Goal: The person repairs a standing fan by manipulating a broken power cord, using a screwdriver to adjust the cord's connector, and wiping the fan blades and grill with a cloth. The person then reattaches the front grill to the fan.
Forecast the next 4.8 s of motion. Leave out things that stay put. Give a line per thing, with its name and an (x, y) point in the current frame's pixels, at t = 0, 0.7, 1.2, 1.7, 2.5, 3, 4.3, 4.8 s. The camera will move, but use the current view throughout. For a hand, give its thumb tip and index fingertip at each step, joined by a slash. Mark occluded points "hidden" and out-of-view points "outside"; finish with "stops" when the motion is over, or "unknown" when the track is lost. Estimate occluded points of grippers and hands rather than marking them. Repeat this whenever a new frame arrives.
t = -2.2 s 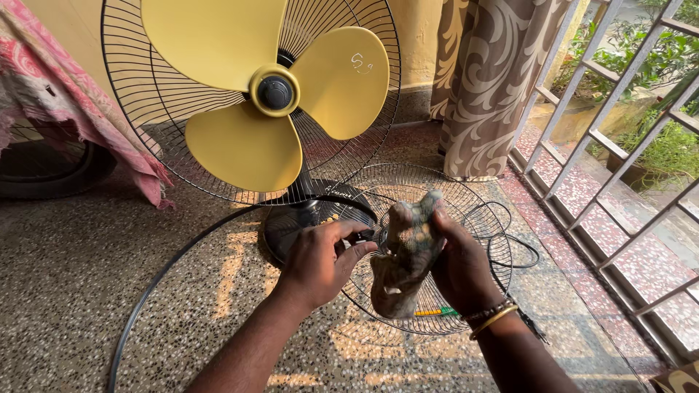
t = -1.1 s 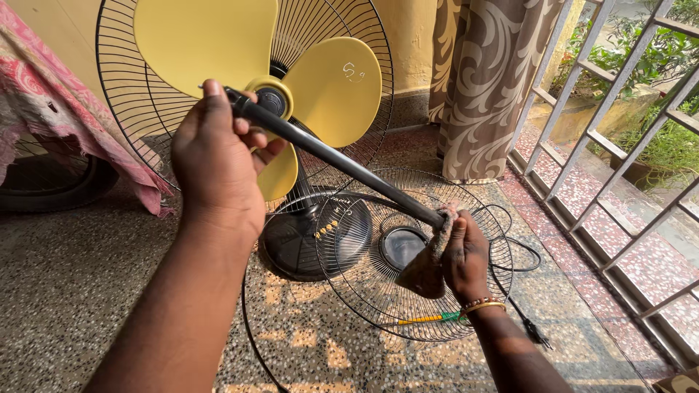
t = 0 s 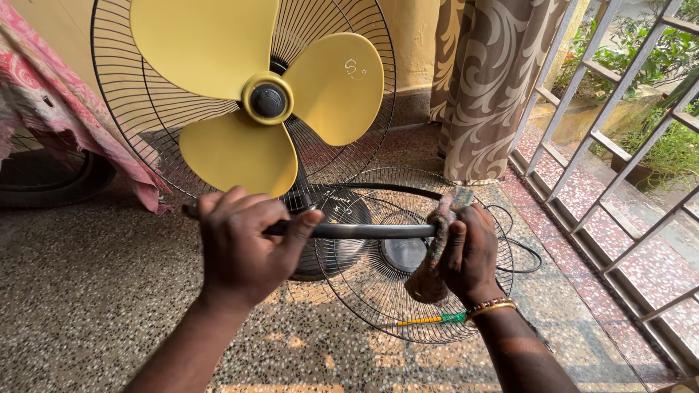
black plastic fan rim band: (366, 231) (329, 251) (315, 302) (244, 310) (283, 326) (234, 277) (237, 244) (233, 247)
dirty patterned cloth: (435, 253) (449, 254) (410, 279) (370, 291) (360, 278) (371, 266) (393, 272) (402, 267)
left hand: (319, 217)/(281, 235) (200, 234)/(197, 240) (213, 256)/(226, 268) (338, 305)/(317, 315) (259, 357)/(250, 321) (329, 291)/(327, 286) (332, 298)/(326, 275) (375, 278)/(365, 279)
right hand: (456, 219)/(448, 218) (473, 230)/(474, 237) (409, 266)/(417, 270) (369, 277)/(375, 279) (351, 301)/(355, 287) (370, 278)/(379, 267) (386, 244)/(399, 249) (425, 224)/(415, 224)

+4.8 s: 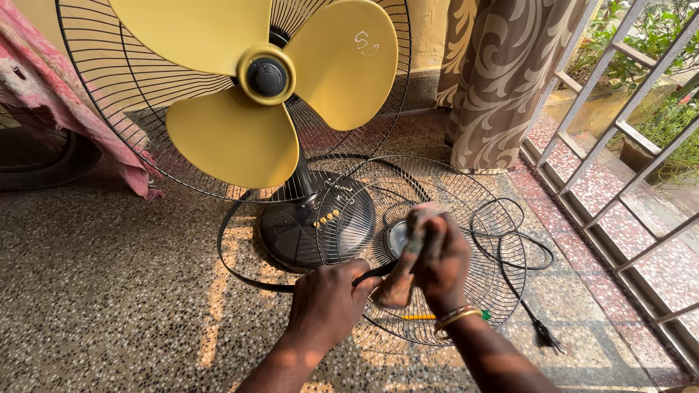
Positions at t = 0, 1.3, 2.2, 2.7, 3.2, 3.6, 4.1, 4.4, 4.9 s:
black plastic fan rim band: (221, 240) (225, 251) (213, 255) (187, 249) (194, 247) (204, 243) (203, 244) (203, 245) (201, 239)
dirty patterned cloth: (406, 264) (399, 259) (421, 269) (438, 261) stops
left hand: (379, 278)/(367, 277) (365, 284)/(355, 287) (346, 308)/(335, 316) (314, 326)/(299, 332) (295, 213)/(295, 200) (299, 204)/(300, 204) (297, 206)/(299, 205) (290, 199)/(296, 206) (315, 244)/(312, 246)
right hand: (435, 219)/(422, 218) (408, 231)/(404, 212) (408, 242)/(416, 240) (363, 264)/(356, 269) (365, 272)/(361, 280) (365, 275)/(362, 279) (360, 283)/(359, 276) (364, 283)/(359, 277) (362, 251)/(357, 238)

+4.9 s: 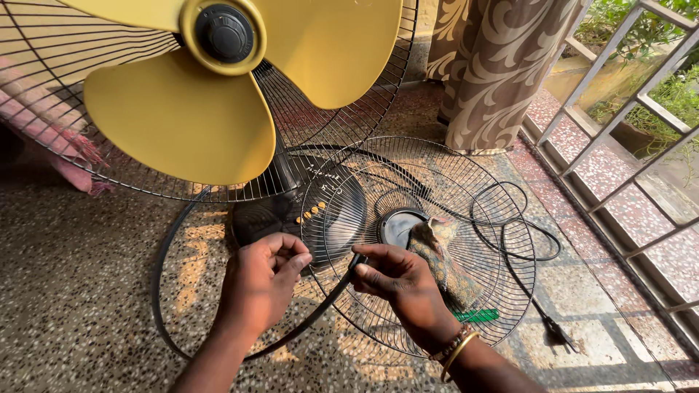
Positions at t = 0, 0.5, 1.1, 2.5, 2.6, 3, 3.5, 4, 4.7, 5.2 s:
black plastic fan rim band: (159, 267) (166, 293) (180, 299) (165, 276) (170, 279) (164, 286) (150, 301) (156, 299) (146, 306) (101, 314)
left hand: (305, 262)/(301, 264) (349, 277)/(350, 264) (358, 272)/(360, 258) (361, 268)/(364, 259) (355, 271)/(357, 260) (358, 269)/(358, 259) (355, 275)/(352, 267) (352, 276)/(352, 263) (318, 329)/(311, 322) outside
right hand: (362, 270)/(354, 253) (363, 272)/(345, 252) (371, 267)/(355, 253) (364, 273)/(352, 269) (365, 272)/(352, 267) (365, 272)/(354, 266) (359, 279)/(350, 277) (365, 276)/(356, 271) (347, 311)/(337, 303) (324, 333)/(327, 322)

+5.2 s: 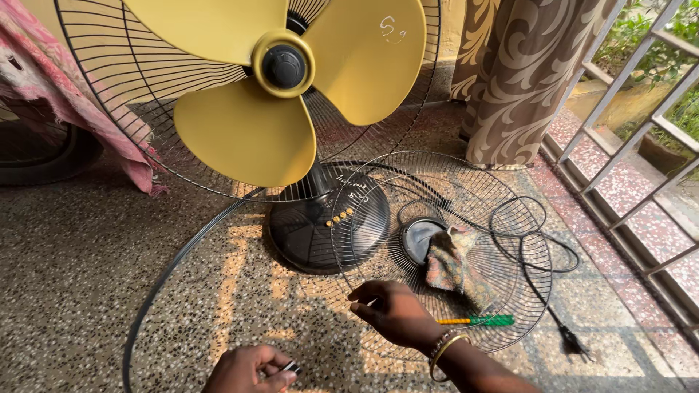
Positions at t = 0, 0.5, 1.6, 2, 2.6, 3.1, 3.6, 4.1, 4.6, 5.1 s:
black plastic fan rim band: (158, 284) (179, 300) (130, 312) (75, 336) (117, 320) (34, 314) (118, 198) (210, 304) (115, 270) (30, 282)
left hand: (288, 373)/(286, 364) (338, 318)/(337, 313) (142, 364)/(143, 368) (84, 358)/(93, 366) (99, 335)/(102, 381) (28, 348)/(54, 385) (100, 228)/(110, 268) (250, 206)/(201, 157) (432, 243)/(420, 216) (408, 204)/(390, 188)
right hand: (351, 307)/(352, 299) (350, 318)/(338, 301) (433, 257)/(417, 255) (537, 201)/(517, 199) (460, 217)/(443, 211) (438, 222)/(421, 206) (482, 196)/(463, 184) (472, 197)/(458, 186) (452, 207)/(433, 195) (443, 222)/(433, 209)

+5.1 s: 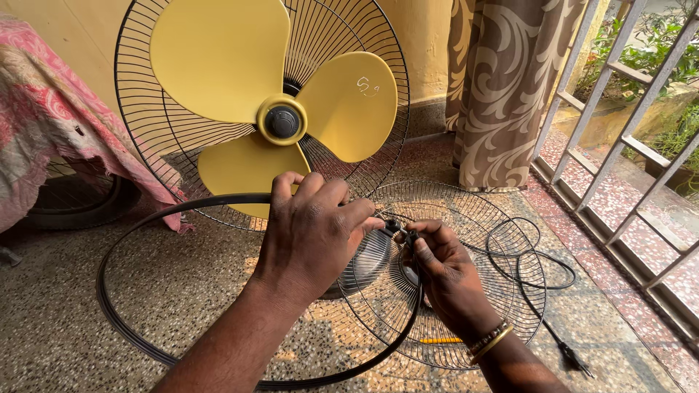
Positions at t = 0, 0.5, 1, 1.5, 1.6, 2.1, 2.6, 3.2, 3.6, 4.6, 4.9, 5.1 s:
black plastic fan rim band: (102, 289) (103, 287) (163, 276) (175, 298) (174, 316) (169, 332) (150, 331) (91, 346) outside (127, 392) outside outside
green-handled screwdriver: (451, 340) (451, 340) (451, 340) (451, 340) (451, 340) (451, 340) (451, 340) (451, 340) (458, 369) (306, 301) (322, 279) (296, 260)
left hand: (378, 227)/(363, 214) (376, 228)/(362, 218) (373, 224)/(374, 227) (387, 256)/(367, 232) (384, 255)/(361, 234) (321, 271)/(312, 257) (285, 245)/(281, 232) (131, 181)/(149, 180) (147, 217)/(174, 206) (271, 278)/(304, 271) (261, 260)/(303, 232) (232, 237)/(282, 182)
right hand: (416, 242)/(409, 231) (408, 243)/(402, 238) (401, 250)/(392, 233) (387, 260)/(381, 256) (382, 265)/(375, 262) (454, 264)/(452, 256) outside (407, 374)/(417, 357) (401, 388)/(410, 386) (305, 280)/(313, 250) (298, 254)/(322, 220) (274, 242)/(290, 213)

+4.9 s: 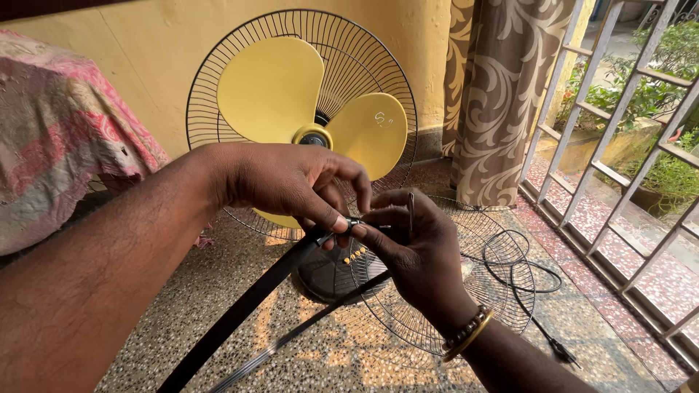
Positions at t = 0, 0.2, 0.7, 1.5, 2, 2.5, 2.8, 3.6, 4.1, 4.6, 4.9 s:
black plastic fan rim band: (224, 325) (202, 320) (220, 298) (290, 325) (270, 314) (318, 316) (309, 304) (241, 298) (104, 281) (95, 315) (166, 270)
green-handled screwdriver: (412, 216) (414, 195) (455, 257) (451, 294) (493, 285) (548, 258) (555, 269) (524, 252) (470, 251) (465, 265) (458, 274)
left hand: (344, 229)/(363, 216) (339, 208)/(357, 180) (364, 195)/(351, 187) (286, 165)/(275, 169) (184, 231)/(179, 247) (231, 282)/(207, 283) (276, 281)/(256, 276) (203, 244)/(210, 244) (119, 301)/(130, 297) (117, 317)/(128, 308) (163, 294)/(176, 281)
right hand: (360, 231)/(374, 209) (356, 216)/(362, 199) (382, 218)/(384, 217) (394, 231)/(398, 233) (435, 223)/(434, 219) (520, 212)/(512, 216) (529, 221)/(523, 224) (508, 203)/(499, 201) (438, 209)/(433, 214) (430, 225)/(426, 226) (429, 247)/(423, 247)

